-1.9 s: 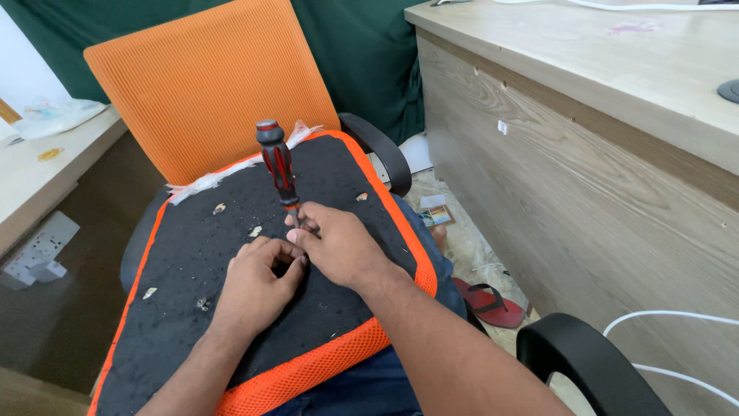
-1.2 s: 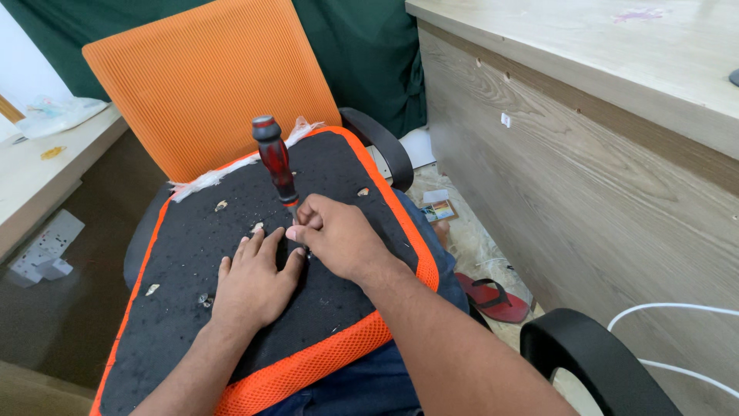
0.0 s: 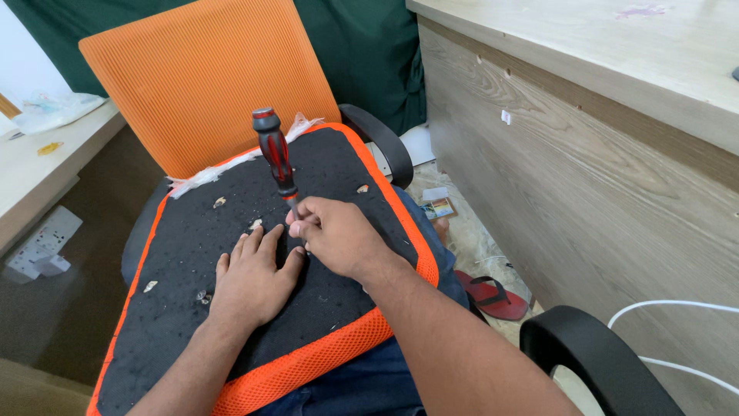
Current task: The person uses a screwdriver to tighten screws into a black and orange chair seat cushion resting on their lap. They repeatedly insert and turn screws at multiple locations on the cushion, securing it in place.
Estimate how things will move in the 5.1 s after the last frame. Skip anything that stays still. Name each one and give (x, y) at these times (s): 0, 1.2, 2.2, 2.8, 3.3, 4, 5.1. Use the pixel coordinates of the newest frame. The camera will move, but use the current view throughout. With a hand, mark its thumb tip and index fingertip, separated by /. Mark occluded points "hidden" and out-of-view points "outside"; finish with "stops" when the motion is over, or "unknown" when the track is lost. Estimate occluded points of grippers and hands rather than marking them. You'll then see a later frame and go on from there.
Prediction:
right hand: (290, 225)/(288, 222) (289, 231)/(310, 228) (292, 228)/(300, 227) (288, 224)/(287, 219) (288, 223)/(287, 217) stops

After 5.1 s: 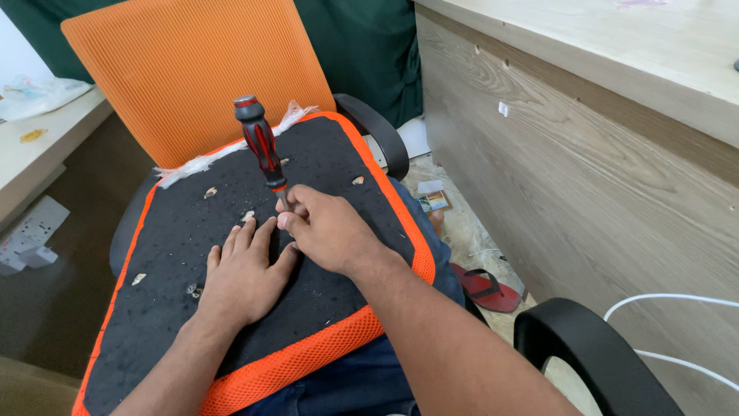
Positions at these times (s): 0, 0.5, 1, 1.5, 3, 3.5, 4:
left hand: (293, 247)/(264, 217) (293, 248)/(265, 220) (292, 249)/(265, 219) (289, 250)/(264, 221) (283, 260)/(290, 246) stops

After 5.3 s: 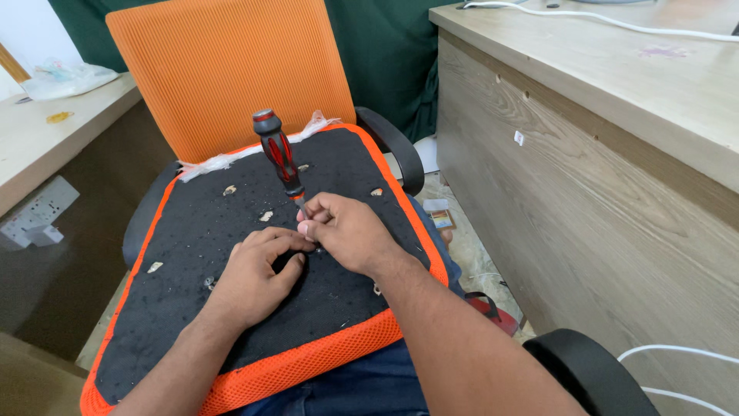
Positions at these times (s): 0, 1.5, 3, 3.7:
red and black screwdriver: (286, 171) (304, 166) (294, 172) (289, 170)

